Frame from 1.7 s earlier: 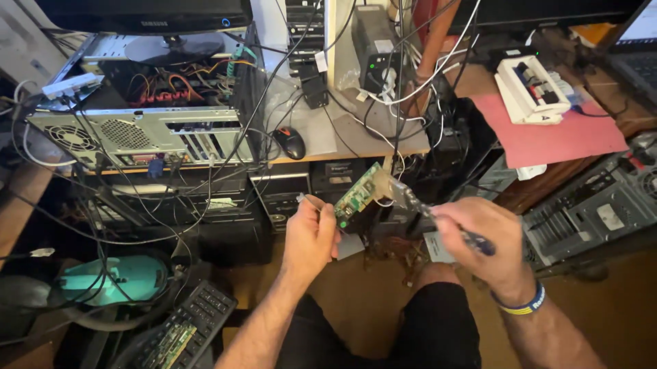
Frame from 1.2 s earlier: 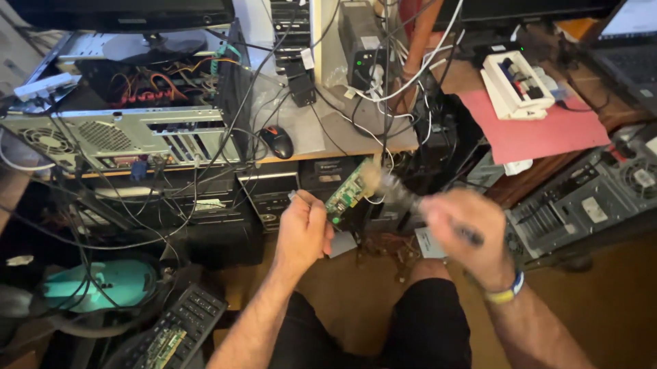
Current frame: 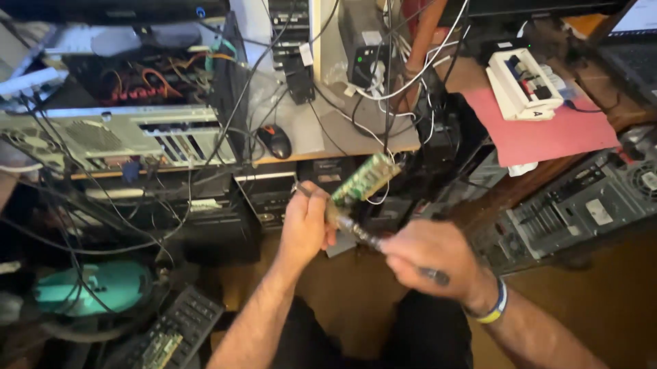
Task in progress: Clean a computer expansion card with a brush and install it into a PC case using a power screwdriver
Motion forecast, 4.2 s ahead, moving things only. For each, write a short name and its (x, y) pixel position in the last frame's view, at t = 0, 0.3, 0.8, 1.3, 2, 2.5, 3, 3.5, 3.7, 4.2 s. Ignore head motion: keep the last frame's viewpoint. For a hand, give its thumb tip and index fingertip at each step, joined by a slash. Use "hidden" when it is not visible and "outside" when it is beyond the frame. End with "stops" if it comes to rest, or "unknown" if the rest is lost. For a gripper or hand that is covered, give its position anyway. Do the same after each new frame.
green expansion card with metal bracket: (363, 181) (351, 167) (340, 155) (331, 158) (339, 177) (347, 201) (364, 236) (355, 232) (365, 237) (358, 220)
paintbrush with dark handle: (380, 245) (386, 206) (383, 200) (402, 174) (419, 177) (464, 195) (429, 213) (437, 200) (422, 179) (411, 189)
left hand: (318, 189)/(331, 207) (313, 178)/(327, 193) (297, 165)/(314, 186) (297, 180)/(309, 191) (309, 189)/(320, 204) (311, 202)/(310, 186) (321, 217)/(323, 197) (327, 209)/(329, 199) (339, 206)/(335, 213) (330, 186)/(332, 215)
right hand: (411, 230)/(409, 226) (390, 208)/(384, 207) (388, 205)/(383, 203) (412, 196)/(405, 188) (418, 207)/(414, 205) (500, 170)/(480, 187) (467, 192)/(446, 198) (457, 188)/(441, 197) (441, 169)/(428, 181) (428, 184)/(421, 187)

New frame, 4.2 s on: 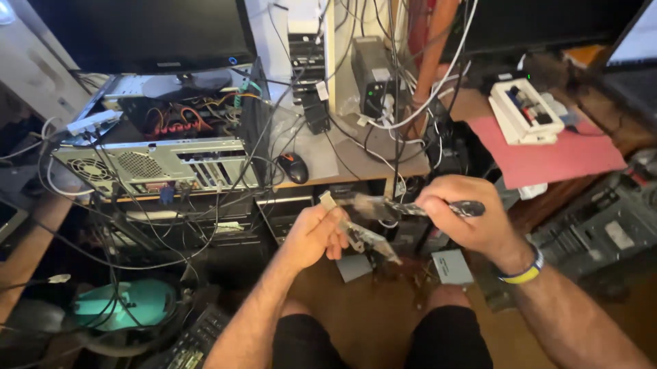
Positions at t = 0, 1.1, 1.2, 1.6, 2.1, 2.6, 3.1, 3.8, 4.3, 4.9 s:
green expansion card with metal bracket: (368, 240) (361, 210) (365, 210) (366, 193) (356, 194) (355, 240) (360, 245) (346, 238) (341, 233) (342, 244)
paintbrush with dark handle: (413, 209) (373, 226) (370, 230) (365, 221) (365, 229) (393, 234) (410, 209) (445, 208) (412, 240) (411, 240)
left hand: (341, 208)/(343, 235) (308, 193)/(344, 197) (310, 193)/(343, 196) (310, 190)/(336, 202) (299, 190)/(329, 197) (312, 195)/(339, 198) (345, 231)/(356, 221) (348, 244)/(349, 232) (344, 240)/(348, 232) (349, 254)/(348, 240)
right hand: (427, 204)/(422, 207) (377, 238)/(373, 234) (375, 240)/(372, 237) (370, 244)/(363, 234) (377, 247)/(371, 238) (389, 209)/(384, 224) (385, 223)/(384, 215) (470, 219)/(441, 206) (417, 234)/(416, 246) (423, 232)/(417, 245)

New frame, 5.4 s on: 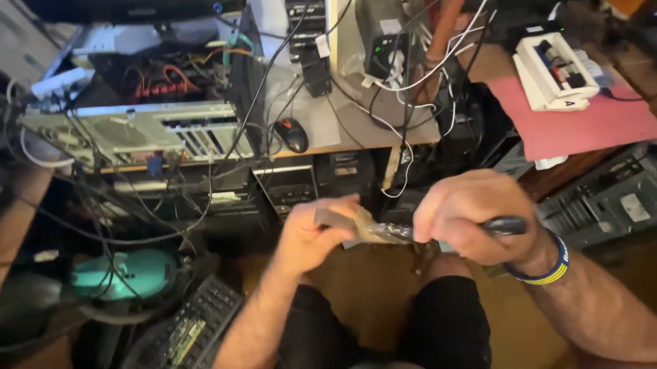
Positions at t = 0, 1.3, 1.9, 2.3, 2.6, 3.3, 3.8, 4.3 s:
green expansion card with metal bracket: (347, 224) (280, 267) (308, 279) (349, 209) (347, 160) (341, 132) (326, 130) (326, 130)
paintbrush with dark handle: (431, 231) (344, 137) (344, 137) (344, 137) (344, 137) hidden hidden hidden
left hand: (359, 238)/(360, 223) (219, 250)/(236, 263) (262, 251)/(279, 263) (297, 223)/(314, 222) (317, 174)/(321, 164) (224, 174)/(215, 169) (215, 162)/(210, 164) (218, 162)/(213, 166)
right hand: (441, 229)/(440, 241) (332, 215)/(318, 225) (342, 262)/(337, 263) (383, 210)/(379, 210) (379, 160)/(375, 163) (365, 133)/(365, 136) (353, 150)/(358, 145) (352, 155)/(349, 156)

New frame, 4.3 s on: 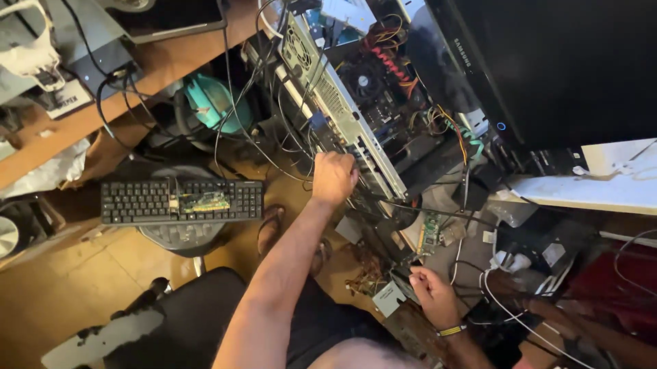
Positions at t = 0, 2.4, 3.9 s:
orange and black power screwdriver: hidden (384, 157) (433, 200)
left hand: (353, 169)/(348, 171) (267, 4)/outside (365, 168)/(358, 153)
right hand: (414, 279)/(412, 270) (503, 263)/(480, 226) (436, 186)/(425, 200)

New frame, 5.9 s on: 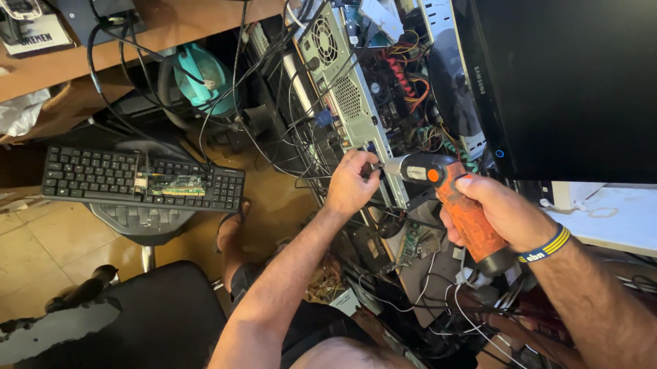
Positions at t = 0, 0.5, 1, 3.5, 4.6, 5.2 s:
orange and black power screwdriver: (458, 200) (460, 204) (459, 204) (537, 90) hidden hidden
right hand: (461, 183)/(444, 207) (457, 187)/(448, 211) (458, 187)/(447, 207) (536, 119)/(497, 93) outside (405, 162)/(405, 154)

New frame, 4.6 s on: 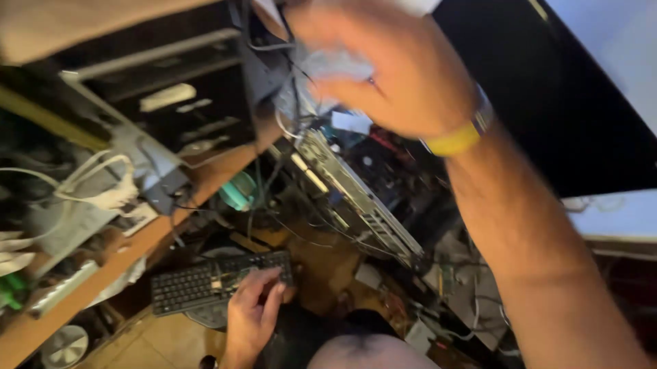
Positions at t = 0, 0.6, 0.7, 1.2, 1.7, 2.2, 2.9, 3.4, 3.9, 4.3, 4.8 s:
left hand: (279, 287)/(279, 273) (379, 250)/(379, 243) (382, 246)/(382, 239) (387, 236)/(383, 232) (388, 234)/(384, 230) (391, 235)/(376, 226) (392, 235)/(384, 226) (393, 234)/(384, 225) (393, 234)/(383, 226) (393, 235)/(383, 227) (390, 238)/(375, 224)
right hand: (308, 84)/(322, 52) (409, 214)/(407, 207) (401, 214)/(403, 209) (382, 205)/(380, 214) (378, 206)/(381, 207) (374, 206)/(379, 211) (384, 222)/(386, 217) (391, 231)/(390, 220) (389, 231)/(391, 219) (390, 231)/(392, 221) (394, 213)/(394, 204)

